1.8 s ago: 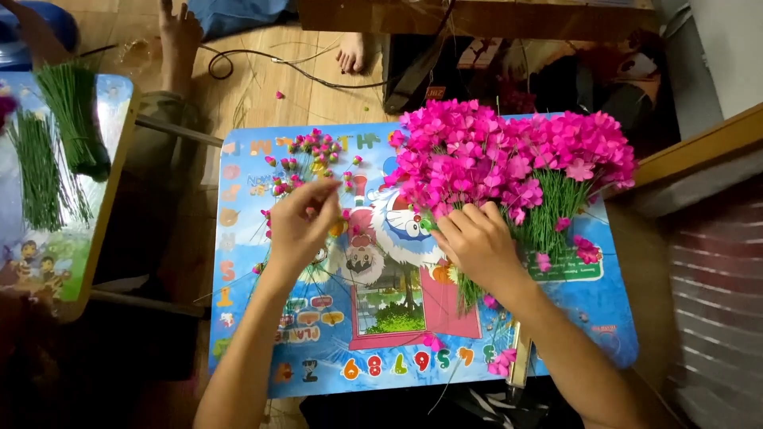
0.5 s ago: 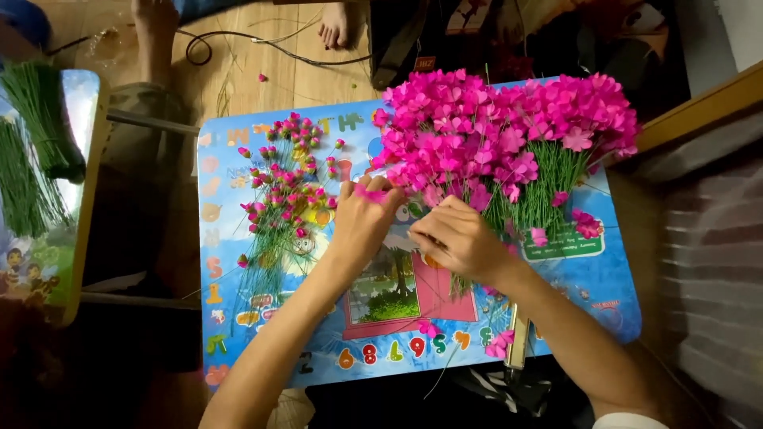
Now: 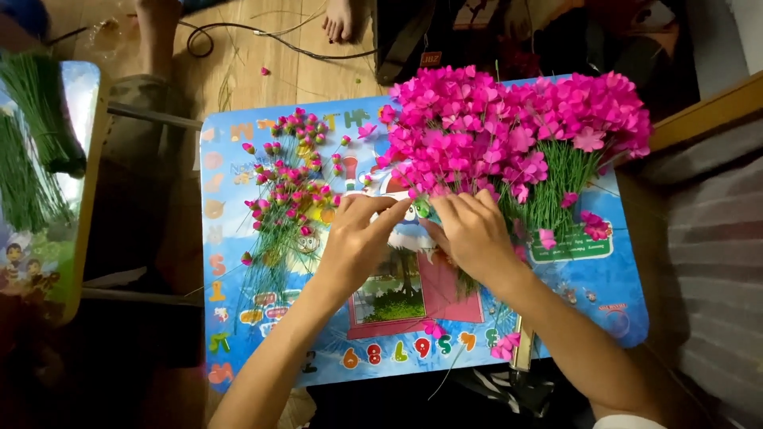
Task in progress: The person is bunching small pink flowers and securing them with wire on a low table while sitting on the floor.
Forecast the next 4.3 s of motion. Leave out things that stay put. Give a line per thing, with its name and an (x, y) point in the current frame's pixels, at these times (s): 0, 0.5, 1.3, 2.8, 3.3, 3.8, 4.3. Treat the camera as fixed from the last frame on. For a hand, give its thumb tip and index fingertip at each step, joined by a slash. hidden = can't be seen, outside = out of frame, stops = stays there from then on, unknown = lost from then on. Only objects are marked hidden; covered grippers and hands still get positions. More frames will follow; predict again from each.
thin green wire stem with pink bud: (420, 200) (412, 207) (426, 218) (417, 235) (418, 192) (424, 192) (450, 193)
left hand: (396, 207)/(414, 199) (386, 206)/(392, 198) (396, 211)/(397, 205) (411, 249)/(410, 239) (377, 200)/(368, 183) (383, 206)/(373, 188) (388, 226)/(396, 214)
right hand: (420, 217)/(435, 203) (437, 209)/(445, 213) (485, 210)/(477, 212) (410, 243)/(403, 228) (469, 185)/(463, 192) (486, 178)/(481, 195) (522, 151)/(517, 181)

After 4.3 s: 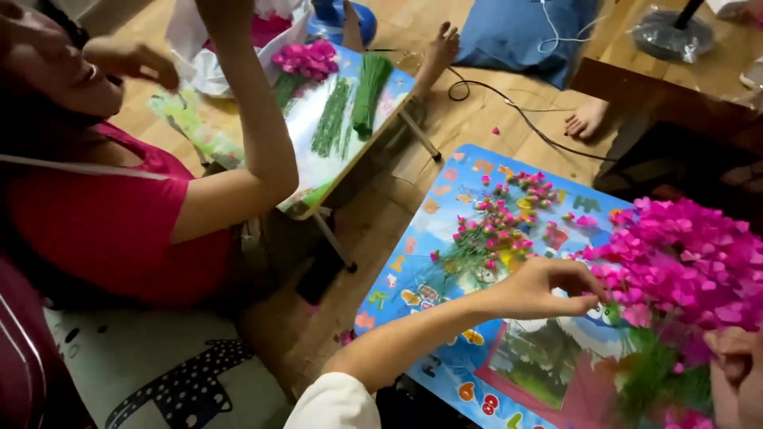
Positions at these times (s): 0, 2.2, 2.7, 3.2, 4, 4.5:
thin green wire stem with pink bud: (650, 319) (516, 210) hidden hidden hidden hidden
left hand: (590, 307)/(602, 302) (498, 207)/(512, 206) (543, 226)/(555, 217) (572, 238)/(585, 239) (575, 274)/(588, 276) (618, 333)/(631, 329)

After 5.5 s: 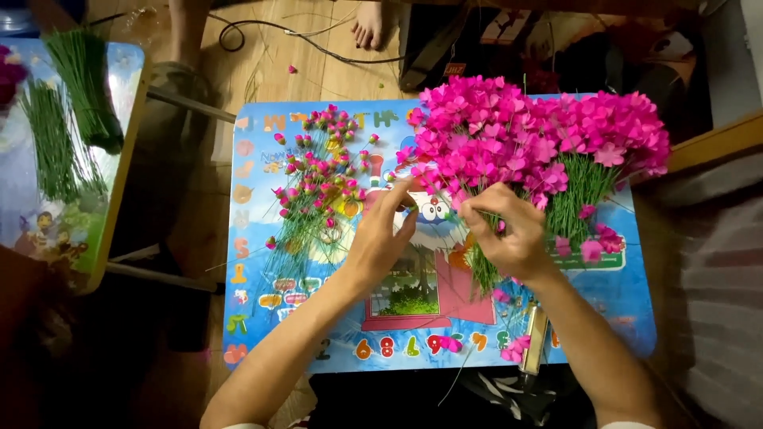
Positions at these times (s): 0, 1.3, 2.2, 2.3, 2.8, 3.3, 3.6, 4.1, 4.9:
thin green wire stem with pink bud: (439, 198) (434, 215) (446, 194) (446, 193) (451, 191) (455, 197) (452, 202) (451, 189) (328, 150)
left hand: (412, 210)/(409, 175) (420, 218)/(429, 192) (401, 202)/(400, 194) (400, 201)/(400, 193) (408, 210)/(409, 201) (401, 225)/(410, 228) (400, 229)/(401, 234) (401, 211)/(399, 199) (323, 153)/(328, 133)
right hand: (466, 206)/(463, 203) (424, 237)/(437, 224) (530, 163)/(525, 183) (535, 159)/(529, 182) (547, 151)/(533, 177) (539, 151)/(525, 176) (529, 165)/(527, 177) (534, 153)/(529, 170) (522, 147)/(505, 165)

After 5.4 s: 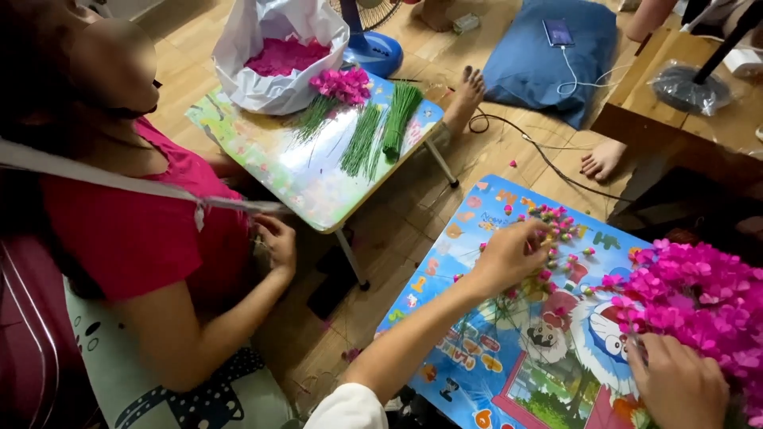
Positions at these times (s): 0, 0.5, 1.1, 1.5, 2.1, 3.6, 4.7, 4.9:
thin green wire stem with pink bud: hidden hidden (667, 340) (623, 350) (628, 344) (640, 352) (612, 349) (591, 333)
left hand: (547, 251)/(550, 232) (575, 314)/(590, 301) (604, 337)/(620, 321) (603, 353)/(613, 344) (599, 350)/(619, 335) (606, 350)/(623, 339) (594, 324)/(608, 310) (577, 312)/(587, 298)
right hand: (634, 348)/(649, 343) (647, 346)/(659, 351) (690, 345)/(683, 353) (636, 363)/(644, 360) (643, 367)/(654, 354) (666, 376)/(672, 368) (613, 365)/(618, 374) (594, 344)/(595, 352)

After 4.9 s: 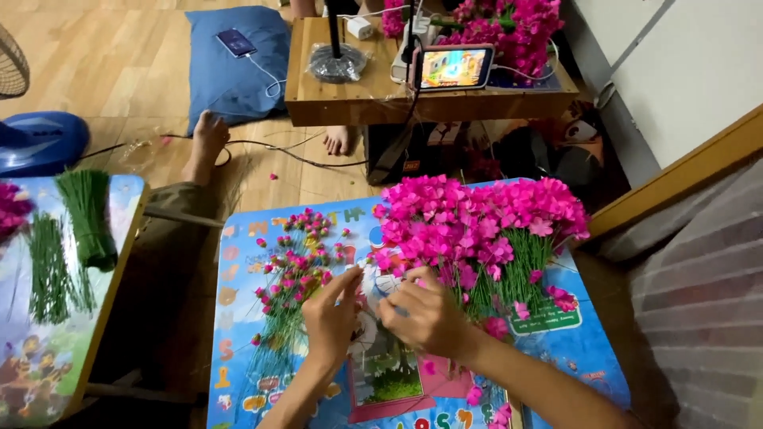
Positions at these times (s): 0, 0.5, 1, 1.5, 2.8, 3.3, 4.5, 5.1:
thin green wire stem with pink bud: (374, 293) (350, 275) (350, 265) (347, 264) (353, 271) (394, 304) (415, 272) (421, 280)
left hand: (360, 282)/(358, 266) (352, 281)/(346, 262) (352, 275)/(349, 261) (347, 273)/(346, 262) (355, 283)/(359, 267) (385, 311)/(392, 307) (376, 282)/(377, 272) (380, 297)/(385, 290)
right hand: (379, 302)/(382, 308) (341, 298)/(350, 289) (438, 119)/(439, 117) (436, 119)/(432, 113) (422, 247)/(413, 232) (406, 317)/(406, 316) (487, 241)/(492, 279) (493, 235)/(496, 272)

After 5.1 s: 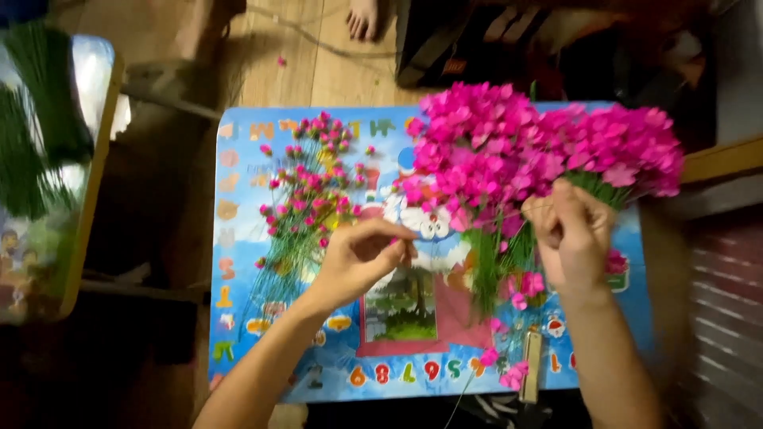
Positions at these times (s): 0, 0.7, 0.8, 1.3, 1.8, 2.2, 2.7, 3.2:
thin green wire stem with pink bud: (459, 231) (446, 214) (447, 215) (454, 215) (450, 209) (318, 183) (318, 189) hidden
left hand: (407, 248)/(414, 240) (395, 230)/(386, 220) (396, 227)/(383, 219) (392, 228)/(385, 221) (384, 213)/(382, 201) (311, 167)/(311, 158) (319, 172)/(318, 157) (375, 198)/(384, 191)
right hand: (561, 183)/(553, 231) (536, 187)/(531, 234) (537, 187)/(532, 234) (542, 183)/(536, 231) (530, 186)/(528, 236) (484, 218)/(485, 248) (438, 251)/(453, 252) (443, 255)/(453, 254)

